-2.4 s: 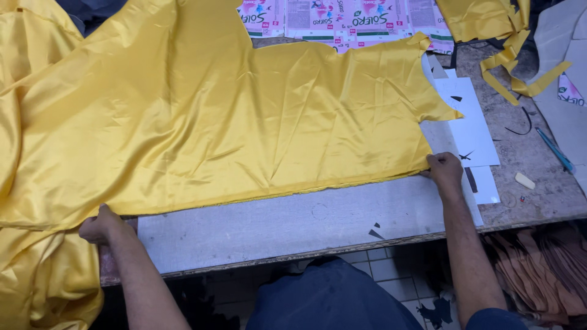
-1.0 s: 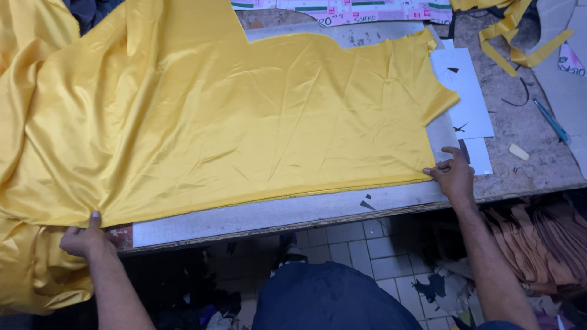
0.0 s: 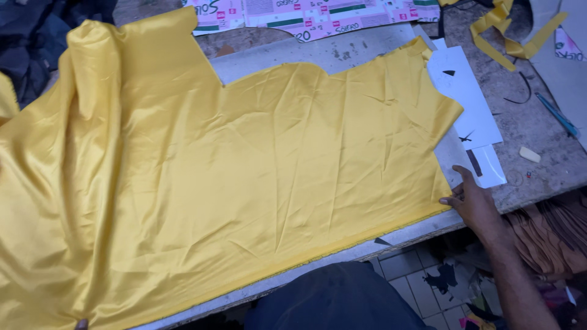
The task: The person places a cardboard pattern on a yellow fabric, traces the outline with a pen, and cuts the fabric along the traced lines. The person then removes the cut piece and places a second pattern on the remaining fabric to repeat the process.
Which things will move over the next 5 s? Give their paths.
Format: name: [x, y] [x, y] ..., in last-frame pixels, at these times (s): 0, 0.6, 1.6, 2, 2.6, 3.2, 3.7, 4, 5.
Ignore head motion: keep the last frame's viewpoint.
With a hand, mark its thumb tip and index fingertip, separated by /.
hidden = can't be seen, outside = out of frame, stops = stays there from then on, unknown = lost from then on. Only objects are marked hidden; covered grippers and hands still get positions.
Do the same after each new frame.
left hand: [106, 283]/[89, 289] [321, 162]/[298, 136] [407, 90]/[384, 66] [408, 99]/[390, 73] [356, 151]/[329, 135] [273, 85]/[251, 57] [275, 163]/[258, 130] [181, 134]/[156, 107] [280, 188]/[244, 175]
right hand: [441, 201]/[457, 167] [442, 127]/[459, 99] [424, 148]/[410, 134] [411, 191]/[371, 166] [380, 165]/[355, 134] [379, 149]/[360, 121] [353, 185]/[345, 151] [362, 175]/[360, 141] [414, 108]/[415, 83]

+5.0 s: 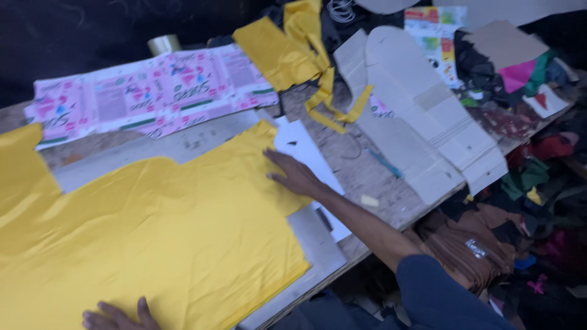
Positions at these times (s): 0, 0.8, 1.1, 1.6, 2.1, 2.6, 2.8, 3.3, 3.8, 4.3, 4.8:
green Napoli cardboard pattern: [394, 133] [393, 133] [395, 128] [415, 67] [295, 51] [252, 149] [201, 234] [185, 255] [169, 173] [77, 189] [164, 263]
long beige cardboard sleeve pattern: [431, 101] [431, 101] [437, 97] [382, 84] stops
left hand: [151, 286]/[105, 281] [352, 148]/[354, 131] [323, 125]/[313, 107] [352, 161]/[353, 151] [316, 181]/[303, 165] [159, 249]/[114, 230] outside/[47, 315] outside/[19, 327] [20, 265]/outside outside [160, 313]/[143, 305]
right hand: [272, 178]/[269, 156] [360, 142]/[366, 121] [388, 127]/[383, 112] [429, 36]/[429, 22] [380, 28]/[373, 17] [349, 137]/[339, 107] [339, 177]/[296, 175] [267, 216]/[268, 200] [216, 151]/[198, 155] [271, 196]/[231, 192] [288, 231]/[288, 215]

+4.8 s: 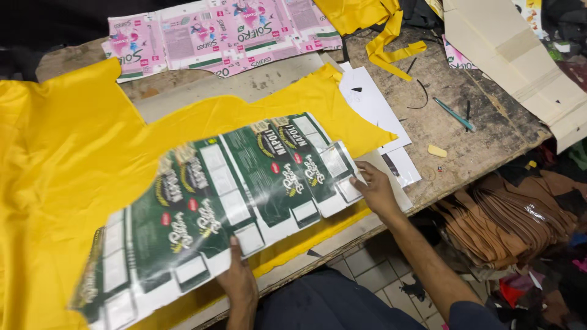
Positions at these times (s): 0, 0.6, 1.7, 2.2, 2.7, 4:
green Napoli cardboard pattern: [229, 202] [235, 205] [240, 200] stops
left hand: [232, 243]/[215, 235] [150, 305]/[142, 300] [149, 293]/[141, 289] [150, 298]/[136, 299] [149, 306]/[135, 310] [261, 224]/[249, 214]
right hand: [350, 179]/[349, 165] [356, 183]/[358, 169] [365, 182]/[367, 172] [365, 181]/[367, 171] [372, 185]/[370, 176] [456, 118]/[460, 104]

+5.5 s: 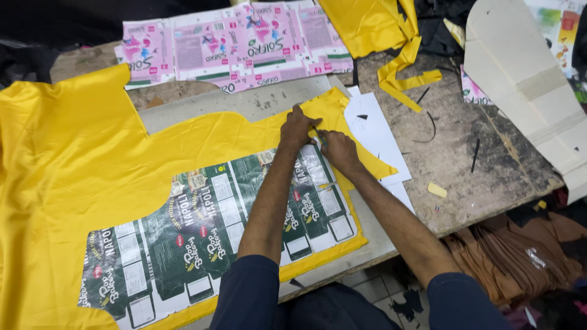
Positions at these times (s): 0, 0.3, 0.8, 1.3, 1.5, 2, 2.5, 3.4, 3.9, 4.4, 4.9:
green Napoli cardboard pattern: [225, 229] [225, 229] [225, 229] [225, 229] [225, 229] [225, 229] [230, 221] [241, 220] [244, 218] stops
teal utility knife: [321, 138] [330, 161] [375, 271] [392, 165] [381, 157] [350, 139] [354, 198] [367, 194] stops
left hand: [312, 145]/[322, 117] [313, 146]/[322, 118] [312, 146]/[318, 116] [300, 204]/[294, 184] [247, 260]/[236, 249] [172, 306]/[147, 307] [126, 295]/[113, 307] [146, 292]/[135, 288] [153, 289]/[137, 287] stops
right hand: [322, 145]/[318, 131] [331, 169]/[328, 153] [376, 285]/[372, 260] [382, 172]/[395, 165] [372, 162]/[379, 160] [351, 137]/[350, 126] [344, 204]/[348, 199] [358, 194]/[364, 189] [359, 198]/[368, 194] stops

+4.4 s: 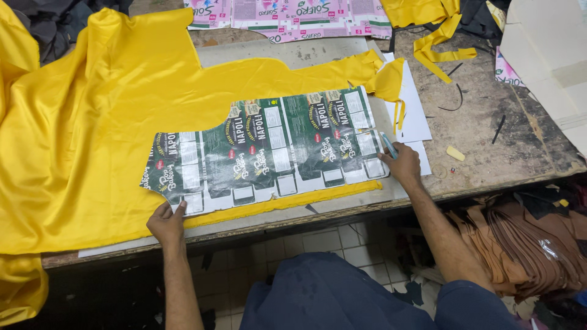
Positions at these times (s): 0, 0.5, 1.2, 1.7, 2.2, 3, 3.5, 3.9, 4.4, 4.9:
teal utility knife: [390, 147] [392, 147] [393, 144] [394, 144] [372, 133] [193, 206] [208, 201] [269, 188] [324, 180] [409, 170]
left hand: [184, 201]/[171, 198] [185, 202]/[174, 198] [185, 200]/[176, 198] [183, 207]/[174, 205] [191, 210]/[181, 193] [193, 217]/[182, 198] [188, 213]/[182, 195] stops
right hand: [379, 156]/[388, 154] [380, 156]/[389, 155] [380, 154]/[390, 151] [381, 154]/[391, 151] [367, 139]/[367, 134] [194, 214]/[179, 211] [213, 208]/[197, 204] [276, 195]/[259, 193] [329, 185]/[313, 182] [416, 174]/[390, 169]

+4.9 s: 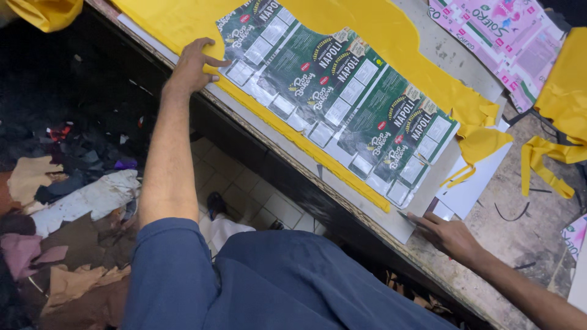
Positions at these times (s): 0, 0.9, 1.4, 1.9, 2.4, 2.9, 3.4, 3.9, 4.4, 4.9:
teal utility knife: [417, 225] [340, 169] [329, 167] [410, 218] [386, 206] [405, 221] [322, 182] [244, 74] [235, 50] [239, 62]
long thin yellow fabric strip: [307, 147] [294, 138] [287, 149] [275, 146] [293, 159] [254, 146] [182, 80] [193, 90] stops
left hand: [222, 81]/[231, 63] [212, 69]/[232, 64] [214, 81]/[231, 65] [287, 174]/[306, 165] [297, 167]/[303, 169] [234, 140]/[240, 142] [147, 54]/[150, 43] [222, 23]/[236, 33] [218, 49]/[239, 40] [216, 47]/[236, 36]
right hand: [419, 233]/[404, 209] [337, 179]/[339, 168] [324, 169]/[335, 161] [415, 229]/[414, 215] [395, 212]/[392, 207] [418, 232]/[412, 222] [323, 189]/[328, 178] [241, 80]/[246, 67] [230, 57]/[230, 43] [238, 69]/[237, 54]

